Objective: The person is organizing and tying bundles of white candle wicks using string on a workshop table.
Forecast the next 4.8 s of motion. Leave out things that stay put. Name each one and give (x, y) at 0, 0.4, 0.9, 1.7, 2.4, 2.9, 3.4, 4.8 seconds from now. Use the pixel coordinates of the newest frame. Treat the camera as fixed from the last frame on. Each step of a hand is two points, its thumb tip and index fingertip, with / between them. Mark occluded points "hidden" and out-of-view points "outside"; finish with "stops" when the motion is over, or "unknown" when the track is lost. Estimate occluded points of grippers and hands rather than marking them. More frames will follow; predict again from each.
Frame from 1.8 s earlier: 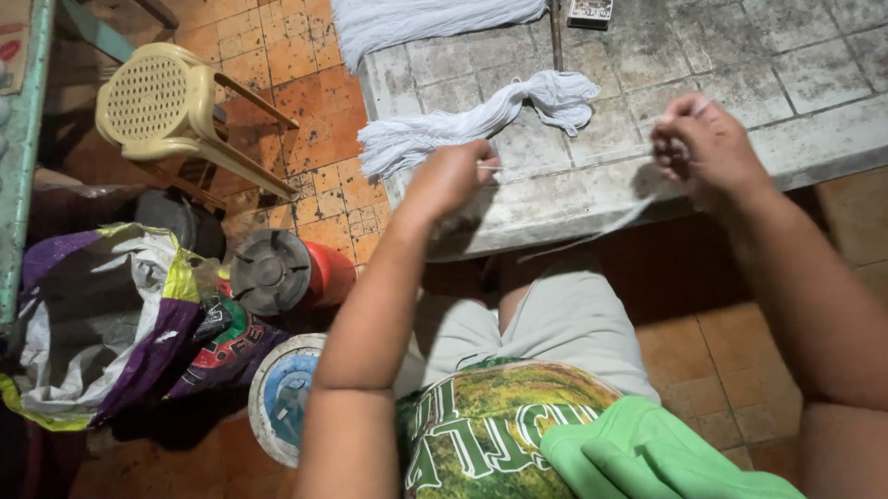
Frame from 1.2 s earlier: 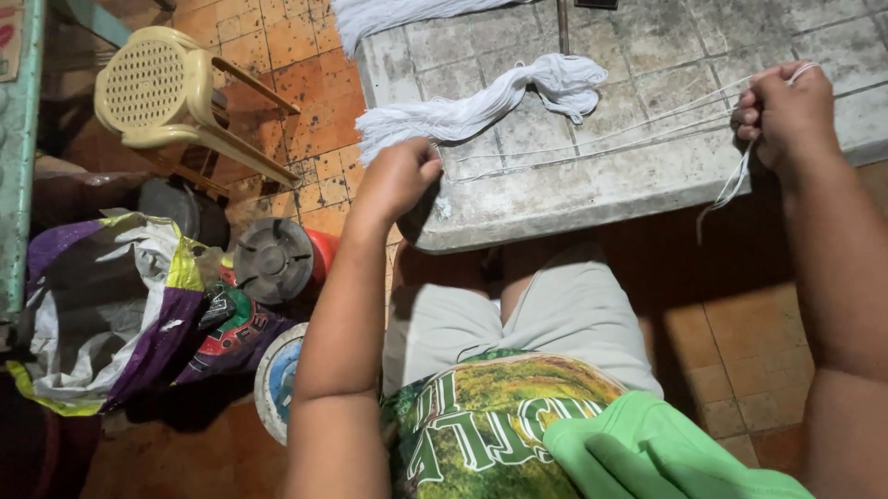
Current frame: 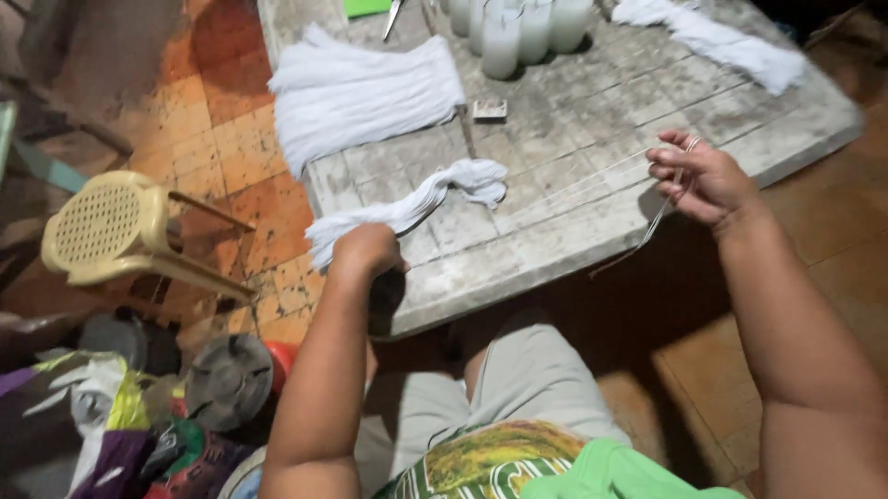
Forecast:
thin bunch of white wick strings: (658, 187) (621, 173) (507, 239) (481, 234) (480, 232) (553, 208) (569, 170) (558, 232)
left hand: (406, 270)/(387, 257) (447, 229)/(446, 218) (479, 238)/(476, 233) (453, 227)/(452, 219) (463, 229)/(459, 220) (508, 264)/(521, 261) (439, 196)/(439, 187) (540, 221)/(541, 185)
right hand: (659, 156)/(666, 139) (583, 168)/(610, 138) (482, 234)/(502, 184) (463, 224)/(464, 221) (492, 202)/(486, 217) (561, 156)/(555, 107) (528, 159)/(528, 156) (574, 232)/(569, 232)

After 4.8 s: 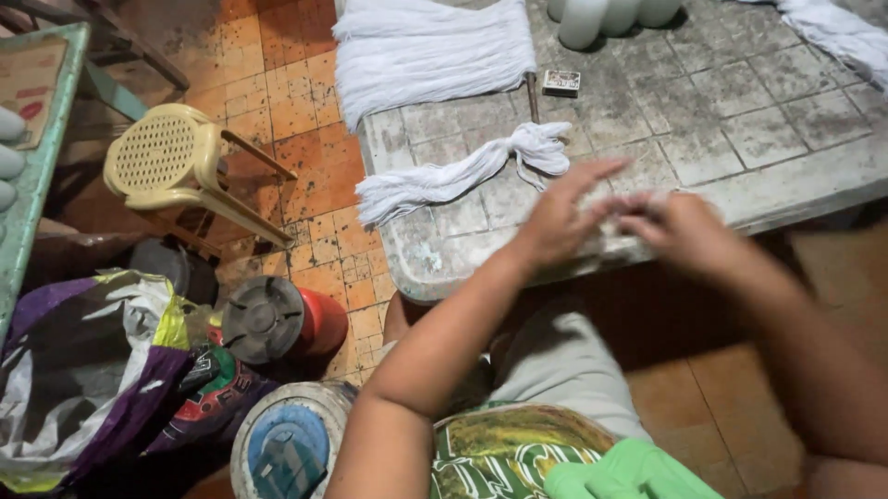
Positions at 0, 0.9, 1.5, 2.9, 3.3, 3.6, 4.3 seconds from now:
thin bunch of white wick strings: (624, 215) (665, 194) (670, 198) (556, 227) (521, 234) (543, 220) (554, 215)
left hand: (615, 199)/(621, 161) (428, 215)/(426, 217) (449, 220)/(440, 223) (537, 225)/(535, 219) (518, 213)/(518, 206) (523, 216)/(520, 206) (528, 214)/(525, 206)
right hand: (637, 218)/(631, 217) (678, 158)/(687, 157) (675, 159)/(684, 158) (543, 218)/(545, 215) (520, 221)/(522, 224) (534, 213)/(534, 212) (574, 192)/(565, 206)

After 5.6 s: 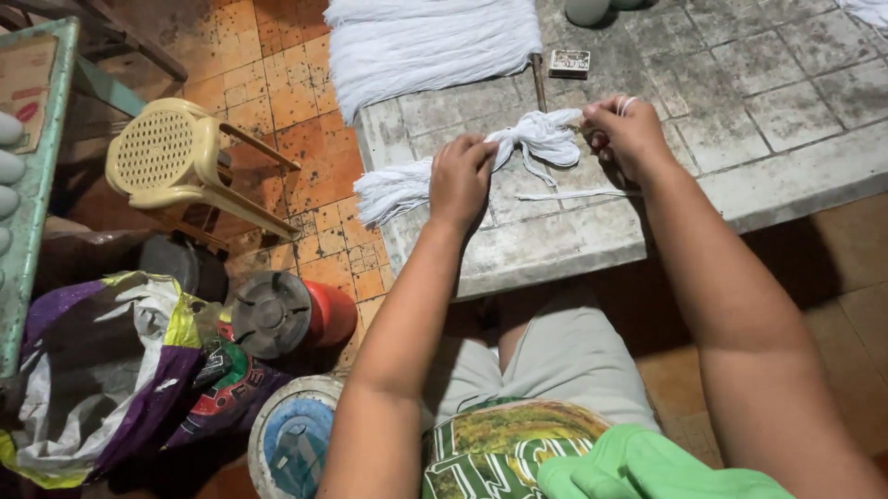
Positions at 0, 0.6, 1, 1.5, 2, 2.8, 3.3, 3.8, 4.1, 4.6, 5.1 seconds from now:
thin bunch of white wick strings: (610, 187) (610, 189) (626, 160) outside (644, 205) (667, 224) (657, 195) (654, 197) (655, 200) (720, 206) (576, 237)
left hand: (496, 157)/(497, 149) (495, 159)/(497, 152) (495, 157)/(497, 148) (500, 155)/(505, 141) (610, 202)/(617, 191) (438, 223)/(430, 223) (407, 231)/(406, 227) (422, 256)/(411, 263) (427, 260)/(419, 264) (434, 265)/(416, 261) (551, 218)/(562, 197)
right hand: (587, 113)/(591, 114) (582, 115)/(584, 117) (630, 101)/(635, 105) outside (626, 168)/(621, 167) (657, 146)/(661, 149) (666, 135)/(665, 147) (660, 137)/(662, 150) (658, 136)/(662, 151) (741, 142)/(737, 150) (555, 222)/(551, 215)

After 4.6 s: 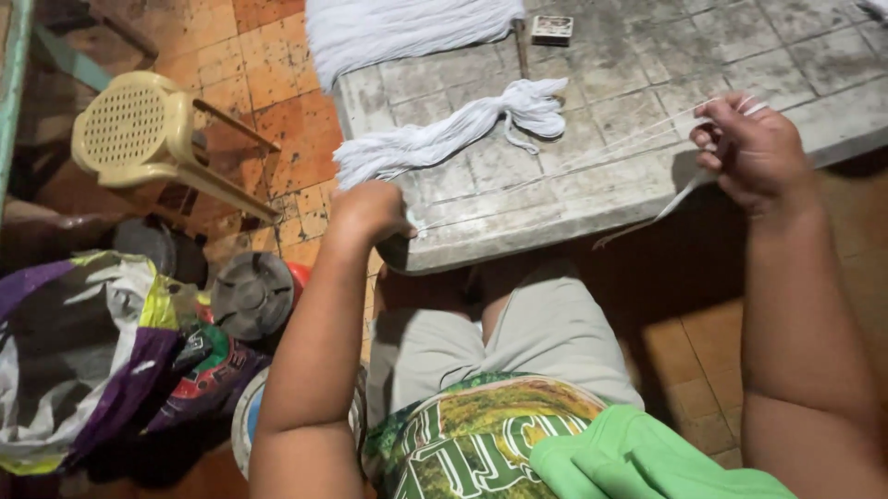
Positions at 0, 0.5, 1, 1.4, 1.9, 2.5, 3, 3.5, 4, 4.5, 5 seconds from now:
thin bunch of white wick strings: (694, 166) (552, 197) (535, 198) (532, 202) (538, 198) (523, 219) (611, 185) (473, 339) (479, 340) (486, 288) (594, 183)
left hand: (413, 234)/(394, 230) (527, 176)/(538, 156) (523, 193)/(520, 182) (507, 180)/(504, 172) (510, 194)/(509, 188) (512, 195)/(511, 183) (520, 209)/(534, 205) (459, 85)/(464, 79) (471, 106)/(476, 99) (474, 111)/(474, 107) (470, 110)/(470, 106)
right hand: (714, 104)/(711, 112) (532, 182)/(528, 174) (541, 184)/(529, 190) (518, 188)/(520, 185) (524, 185)/(530, 176) (546, 205)/(513, 169) (783, 96)/(719, 59) (417, 402)/(450, 391) (426, 396)/(446, 380) (474, 303)/(472, 289) (553, 108)/(554, 100)

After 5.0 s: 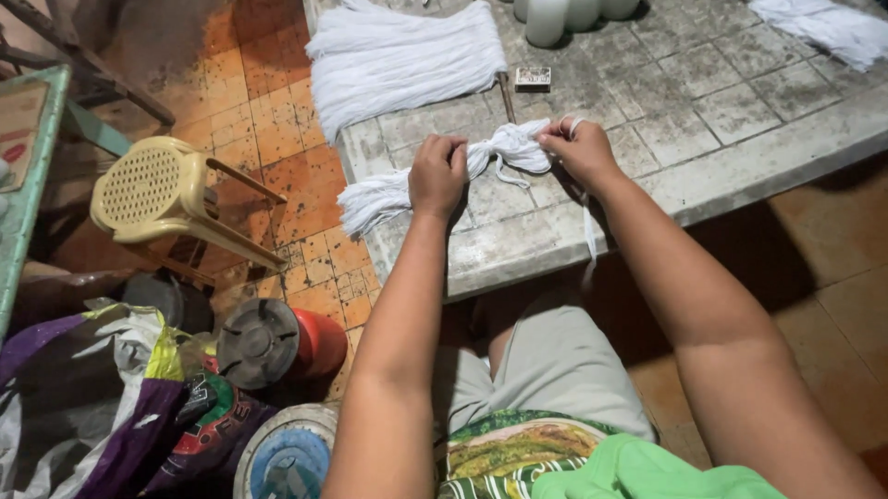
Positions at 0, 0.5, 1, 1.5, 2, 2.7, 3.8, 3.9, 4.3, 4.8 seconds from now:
thin bunch of white wick strings: (586, 208) (585, 215) (588, 224) (629, 196) (839, 178) (645, 208) (656, 200) (656, 200) (691, 201) (681, 185)
left hand: (464, 148)/(463, 144) (463, 151)/(464, 148) (459, 152)/(465, 148) (504, 177)/(490, 165) (486, 153)/(470, 144) (434, 229)/(434, 234) (439, 237)/(433, 245) (443, 239)/(435, 243) (451, 240)/(422, 229) (463, 213)/(464, 197)
right hand: (540, 142)/(540, 136) (537, 144)/(536, 133) (533, 143)/(536, 145) (642, 121)/(639, 129) (817, 151)/(814, 142) (639, 151)/(641, 155) (641, 149)/(652, 147) (641, 149)/(652, 147) (723, 127)/(719, 138) (645, 165)/(647, 161)

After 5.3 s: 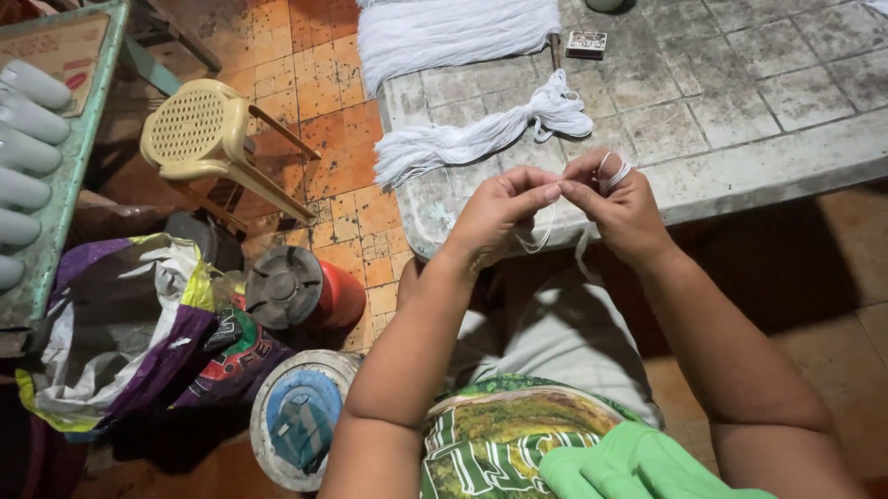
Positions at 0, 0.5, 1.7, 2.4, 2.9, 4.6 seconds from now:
thin bunch of white wick strings: (583, 205) (571, 204) (571, 197) (546, 208) (658, 130) (813, 194)
left hand: (564, 191)/(564, 183) (547, 184)/(545, 176) (544, 179)/(541, 175) (543, 170)/(543, 162) (536, 182)/(545, 174) (528, 129)/(537, 108)
right hand: (560, 183)/(562, 173) (562, 175)/(564, 174) (553, 177)/(560, 171) (515, 245)/(512, 229) (836, 36)/(799, 28) (846, 144)/(836, 146)

